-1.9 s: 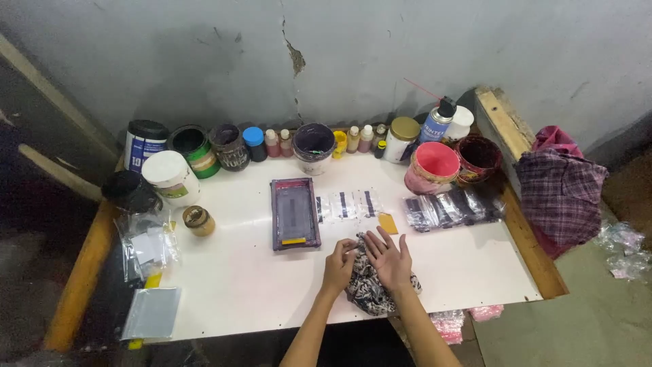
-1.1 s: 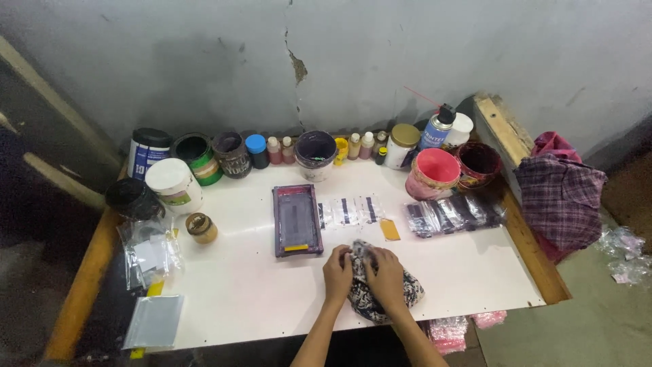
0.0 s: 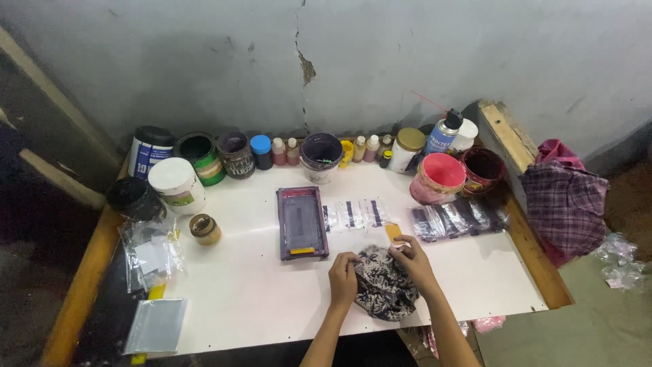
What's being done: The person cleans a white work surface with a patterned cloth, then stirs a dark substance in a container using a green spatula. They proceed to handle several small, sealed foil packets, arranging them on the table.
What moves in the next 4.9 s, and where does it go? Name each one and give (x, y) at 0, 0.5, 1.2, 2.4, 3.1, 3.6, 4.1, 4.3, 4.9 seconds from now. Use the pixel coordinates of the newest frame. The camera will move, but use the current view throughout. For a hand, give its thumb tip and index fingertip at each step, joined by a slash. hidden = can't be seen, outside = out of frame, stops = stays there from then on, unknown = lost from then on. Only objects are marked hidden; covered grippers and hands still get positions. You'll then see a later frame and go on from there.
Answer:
black and white patterned cloth: (384, 282) (389, 289) (377, 284) (372, 272) (373, 286) (375, 278) stops
left hand: (350, 261)/(360, 261) (370, 263)/(369, 266) (356, 257)/(358, 254) (357, 266)/(359, 262) (276, 255)/(273, 246) (286, 239)/(279, 237) stops
right hand: (391, 249)/(393, 242) (389, 260)/(401, 264) (375, 249)/(374, 232) (350, 250)/(343, 235) (354, 261)/(347, 253) (383, 239)/(393, 223) (385, 243)/(391, 226) stops

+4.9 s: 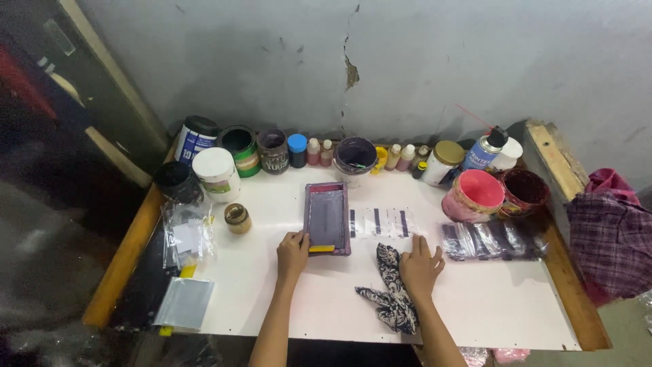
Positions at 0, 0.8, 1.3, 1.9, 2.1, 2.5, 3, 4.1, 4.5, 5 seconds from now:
purple screen printing frame: (327, 218) (282, 231) (246, 236) stops
strip of clear packets with dark stripes: (380, 222) (380, 222) (380, 222) (380, 222) (364, 224) (365, 225) (369, 222) (484, 242) stops
left hand: (307, 235)/(303, 232) (268, 262)/(260, 253) (236, 271)/(226, 265) (315, 228)/(307, 218) (317, 217)/(311, 209) (318, 214)/(319, 213) (323, 211)/(323, 210) (443, 231)/(437, 224) (446, 233)/(441, 226) (448, 234)/(437, 221)
right hand: (411, 256)/(416, 237) (346, 252)/(341, 244) (279, 266)/(281, 248) (387, 226)/(384, 218) (417, 221)/(413, 215) (413, 218)/(412, 216) (421, 220)/(422, 213) (547, 233)/(546, 226) (550, 232)/(547, 221) (541, 234)/(538, 223)

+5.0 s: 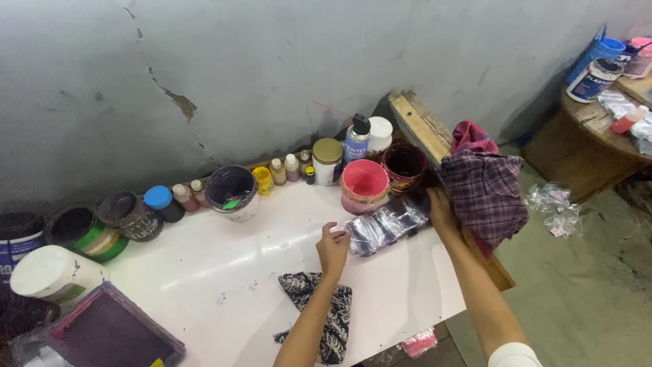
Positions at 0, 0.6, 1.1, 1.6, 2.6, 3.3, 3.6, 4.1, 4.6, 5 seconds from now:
black and white patterned cloth: (322, 313) (322, 313) (322, 313) (322, 313) (310, 319) (278, 347) (287, 286) (265, 331) (256, 317) (236, 301)
left hand: (348, 235)/(336, 224) (345, 231)/(332, 224) (381, 236)/(377, 233) (383, 239)/(375, 231) (247, 315)/(249, 310) (212, 333)/(224, 321) (213, 332)/(226, 321) (211, 334)/(221, 324) (208, 334)/(224, 325) (202, 337)/(220, 329)
right hand: (432, 197)/(426, 187) (414, 208)/(409, 199) (411, 201)/(416, 198) (427, 209)/(428, 191) (280, 300)/(281, 275) (229, 346)/(220, 329) (259, 266)/(254, 250) (219, 336)/(215, 323) (216, 327)/(209, 303) (193, 309)/(182, 292)

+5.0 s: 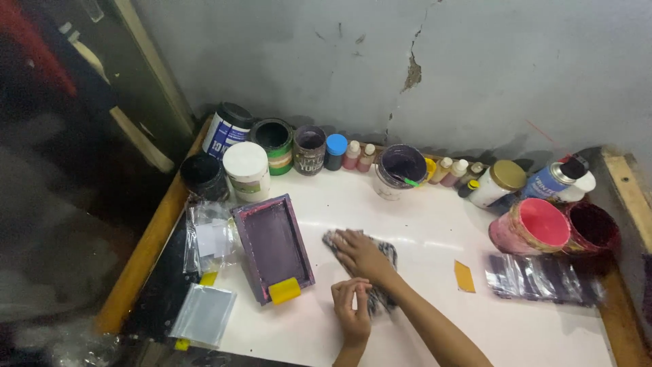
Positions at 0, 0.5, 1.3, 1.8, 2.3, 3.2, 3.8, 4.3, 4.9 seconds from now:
black and white patterned cloth: (371, 269) (379, 246) (364, 268) (426, 258) (416, 290) (412, 301) (395, 348) (383, 312) (425, 330)
right hand: (337, 255)/(330, 236) (359, 219)/(360, 201) (341, 242)/(343, 222) (431, 226)/(445, 213) (416, 266)/(420, 245) (410, 252)/(427, 235) (376, 300)/(368, 279) (347, 278)/(352, 244) (425, 282)/(415, 256)

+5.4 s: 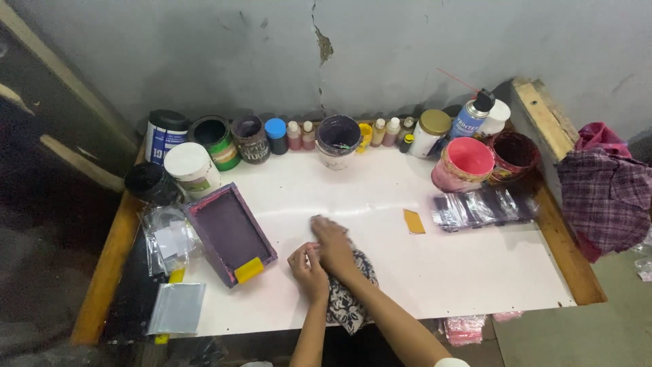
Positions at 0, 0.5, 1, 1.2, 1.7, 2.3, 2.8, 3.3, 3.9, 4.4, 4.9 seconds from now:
black and white patterned cloth: (348, 285) (381, 281) (366, 248) (343, 263) (377, 238) (389, 226) (383, 268) (346, 269) (329, 254) (339, 246) (365, 237)
left hand: (309, 248)/(317, 246) (309, 248)/(317, 246) (312, 247)/(321, 245) (312, 246)/(321, 244) (310, 248)/(319, 246) (313, 246)/(322, 245) (313, 247)/(322, 247) (308, 252)/(317, 259) (307, 254)/(316, 268) stops
right hand: (311, 240)/(310, 221) (359, 235)/(368, 212) (350, 196)/(358, 181) (310, 215)/(312, 196) (365, 192)/(367, 177) (376, 174)/(377, 160) (365, 217)/(381, 200) (300, 229)/(295, 211) (272, 223)/(266, 208) (293, 208)/(287, 194) (339, 194)/(336, 181)

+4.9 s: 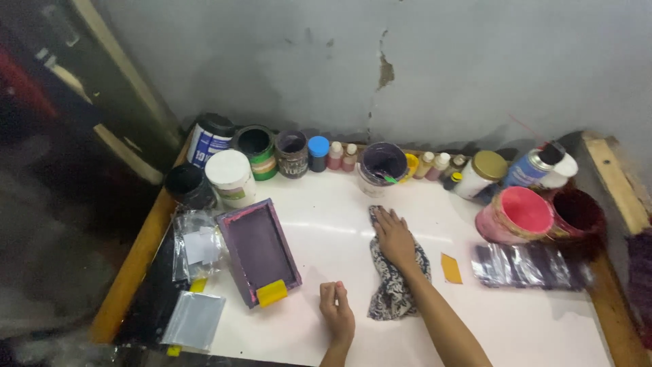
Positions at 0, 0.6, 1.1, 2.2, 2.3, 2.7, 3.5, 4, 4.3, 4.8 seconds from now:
black and white patterned cloth: (395, 272) (407, 351) (446, 352) (468, 332) (471, 333) (484, 336) stops
tub of dark purple ink: (381, 168) (381, 168) (381, 168) (381, 168) (381, 168) (381, 168) (385, 170) (385, 246) (395, 275) (405, 293)
green spatula: (389, 178) (389, 178) (389, 178) (389, 178) (389, 178) (389, 178) (394, 182) (395, 272) (406, 319) (443, 361)
left hand: (338, 285)/(344, 298) (342, 282)/(350, 293) (345, 281)/(350, 298) (342, 282)/(351, 300) (344, 282)/(351, 298) (353, 270)/(355, 273) (402, 191)/(363, 173) (401, 270)/(367, 235) (394, 285)/(375, 258) (409, 314)/(375, 272)
right hand: (376, 225)/(375, 209) (377, 318)/(371, 292) (439, 326)/(455, 308) (432, 357)/(407, 314) outside/(414, 324) (419, 312)/(414, 280) (391, 265)/(403, 241) (425, 272)/(427, 255) (407, 345)/(422, 311) (426, 357)/(430, 336)

